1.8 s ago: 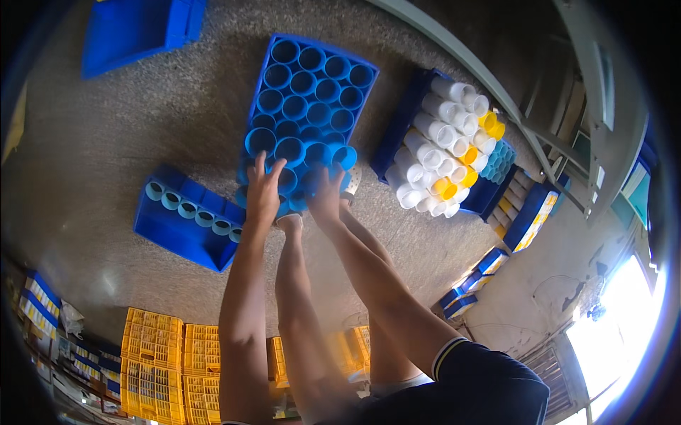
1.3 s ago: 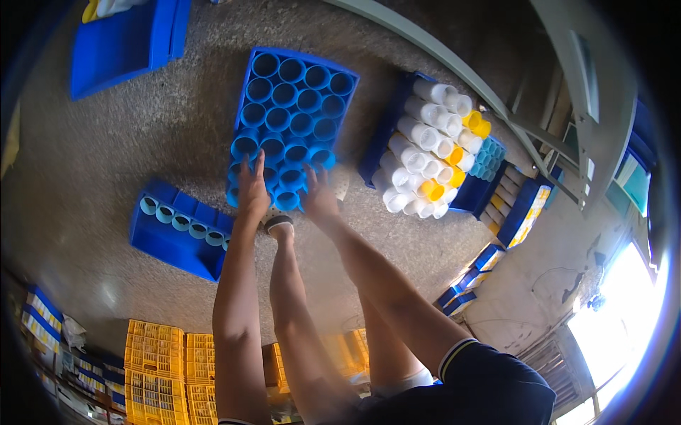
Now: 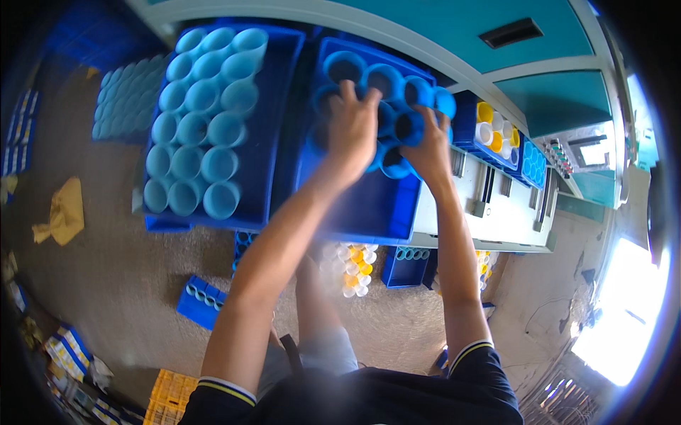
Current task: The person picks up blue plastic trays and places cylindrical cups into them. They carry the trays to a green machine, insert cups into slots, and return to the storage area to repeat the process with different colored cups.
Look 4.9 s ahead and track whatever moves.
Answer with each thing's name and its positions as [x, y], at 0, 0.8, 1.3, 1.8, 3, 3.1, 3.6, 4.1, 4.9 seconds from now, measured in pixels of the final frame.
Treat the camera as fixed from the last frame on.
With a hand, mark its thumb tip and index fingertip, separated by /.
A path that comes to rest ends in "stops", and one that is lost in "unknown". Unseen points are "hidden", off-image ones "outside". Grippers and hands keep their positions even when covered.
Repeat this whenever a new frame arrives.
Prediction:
bunch of blue cups: [383, 112] [271, 258] [264, 237] [258, 240] hidden hidden hidden hidden hidden
blue plastic tray: [367, 170] [367, 170] [367, 170] [367, 170] outside outside outside outside outside
left hand: [360, 127]/[375, 94] [259, 266]/[261, 252] [256, 249]/[259, 226] [242, 309]/[236, 303] [333, 396]/[334, 394] [331, 401]/[332, 398] outside outside outside
right hand: [407, 146]/[414, 105] [287, 269]/[285, 251] [278, 259]/[276, 236] [372, 236]/[384, 226] outside outside outside outside outside

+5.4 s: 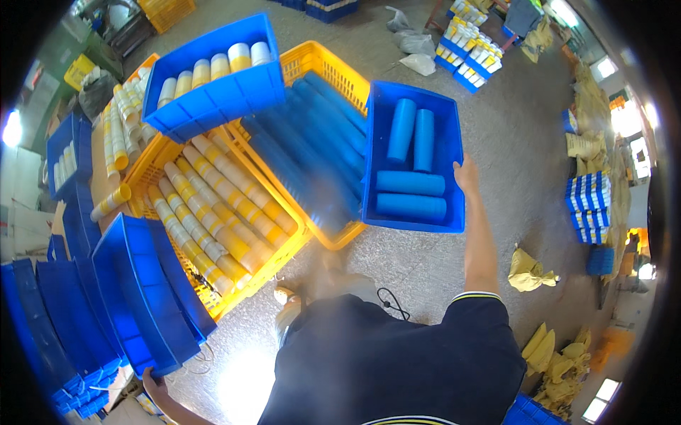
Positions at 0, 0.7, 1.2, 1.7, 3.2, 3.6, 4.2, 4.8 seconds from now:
blue plastic tray: [140, 292] [278, 218] [292, 216] stops
empty blue plastic tray: [189, 303] [161, 289] stops
stack of blue cups: [411, 183] [403, 173] [313, 204] [257, 224] [246, 198] [269, 210] hidden hidden
stack of blue cups: [411, 207] [411, 207] [411, 207] [411, 207] [411, 207] [410, 193] [414, 181] [246, 266]
left hand: [148, 366]/[148, 365] [264, 297]/[255, 290] [311, 267]/[290, 221] [233, 253]/[234, 218] [222, 203]/[223, 193] [240, 213]/[244, 202] [276, 197]/[273, 186] [237, 291]/[229, 264]
right hand: [455, 160]/[462, 152] [401, 187]/[402, 163] [317, 177]/[313, 176] [281, 170]/[263, 181] [347, 204]/[342, 198] [403, 197]/[402, 173] [409, 203]/[419, 172] [277, 186]/[251, 199]

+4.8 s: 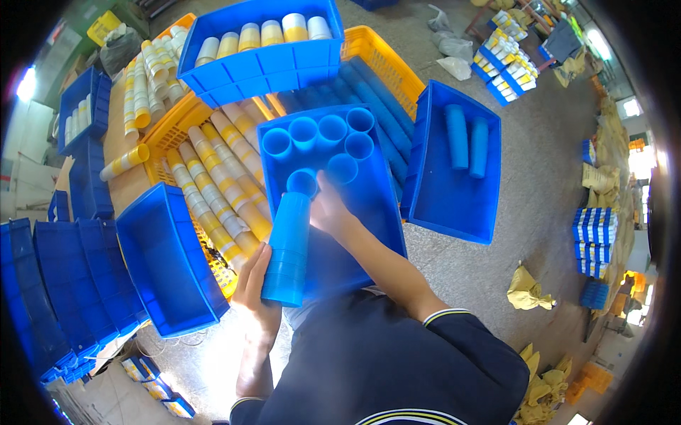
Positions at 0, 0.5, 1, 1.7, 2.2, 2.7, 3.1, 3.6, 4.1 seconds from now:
stack of blue cups: [287, 250] [308, 253] [326, 212] [307, 216] [291, 222] hidden hidden hidden hidden
stack of blue cups: [456, 136] [456, 136] [456, 136] [456, 136] [459, 132] [329, 242] [298, 260] [292, 240] [308, 274]
left hand: [269, 275]/[267, 246] [280, 261]/[296, 234] [298, 234]/[305, 220] [282, 218]/[290, 203] [273, 215]/[277, 205] [305, 252]/[312, 227] [264, 271]/[285, 244] [264, 247]/[272, 229] [278, 273]/[275, 261]
right hand: [321, 167]/[289, 177] [330, 189]/[323, 195] [340, 193]/[326, 197] [374, 200]/[359, 199] [446, 142]/[471, 134] [340, 259]/[338, 221] [321, 266]/[308, 235] [324, 253]/[321, 222] [340, 275]/[337, 237]

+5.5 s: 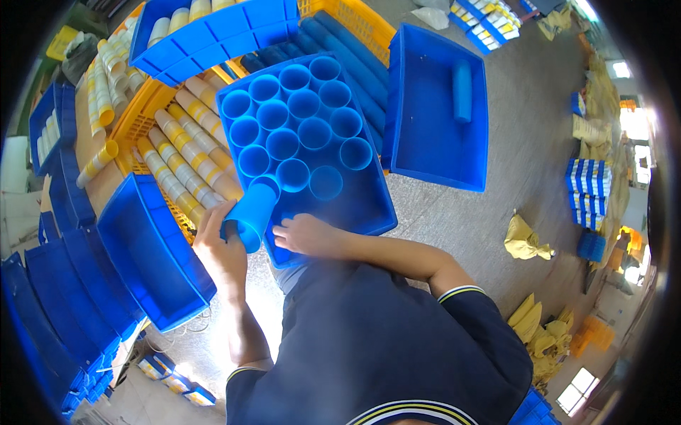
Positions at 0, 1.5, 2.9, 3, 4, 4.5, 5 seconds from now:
blue plastic tray: [305, 159] [305, 159] [305, 159] [305, 159] [311, 166] [307, 292] [361, 397]
stack of blue cups: [462, 91] [341, 249] [312, 267] [310, 268] hidden hidden hidden
left hand: [227, 228]/[231, 204] [306, 311]/[297, 244] [283, 264]/[293, 247] [282, 266]/[291, 249] [317, 244]/[317, 232] [298, 344]/[295, 342] [394, 392]/[393, 389]
right hand: [286, 243]/[280, 240] [383, 212]/[371, 187] [330, 255]/[314, 238] [331, 253]/[312, 238] [309, 240]/[285, 228] [264, 197]/[260, 171] [289, 362]/[277, 363]

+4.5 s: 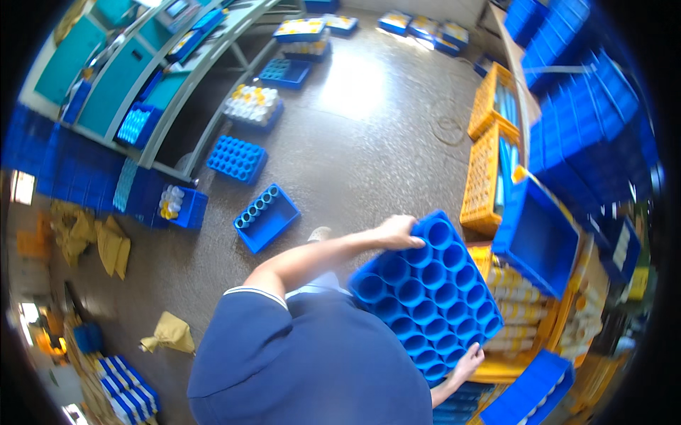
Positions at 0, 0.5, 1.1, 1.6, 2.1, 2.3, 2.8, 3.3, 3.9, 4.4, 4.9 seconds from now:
blue plastic tray: [428, 297] [270, 139] [185, 91] [171, 90] [160, 86] [160, 86] [160, 86] [160, 86] [160, 86] [160, 86] hidden
left hand: [421, 245]/[412, 228] [235, 164]/[236, 166] [184, 106]/[191, 106] [174, 95]/[185, 105] [275, 125]/[269, 135] [279, 128]/[288, 132] [244, 78]/[245, 86] [280, 93]/[285, 94] [335, 109]/[336, 105] [347, 117]/[349, 118] [299, 219]/[303, 227]
right hand: [475, 340]/[479, 345] [389, 174]/[399, 164] [354, 84]/[360, 82] [332, 56]/[338, 57] [247, 40]/[243, 38] [200, 36]/[194, 31] [187, 41]/[185, 39] [261, 55]/[264, 57] [252, 77]/[251, 79] [253, 142]/[253, 141] [261, 197]/[258, 195]

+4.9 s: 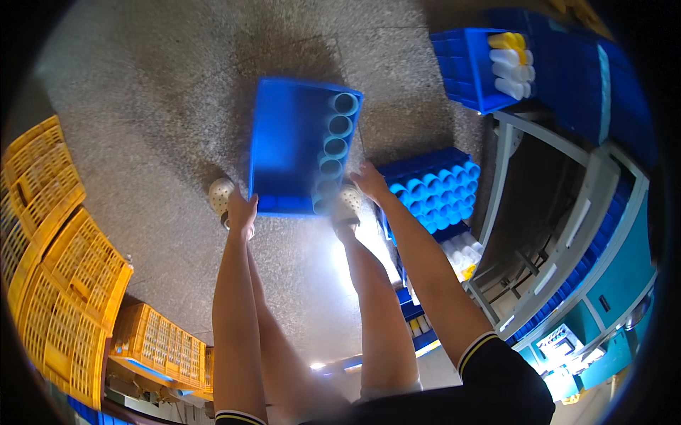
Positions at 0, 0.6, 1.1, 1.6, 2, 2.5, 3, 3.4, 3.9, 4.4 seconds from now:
blue tray with six light-blue cups: [303, 149] [188, 187] hidden hidden hidden hidden hidden hidden hidden hidden
left hand: [254, 194]/[239, 184] [153, 244]/[147, 217] unknown
right hand: [347, 172]/[357, 166] [316, 190]/[335, 190] unknown

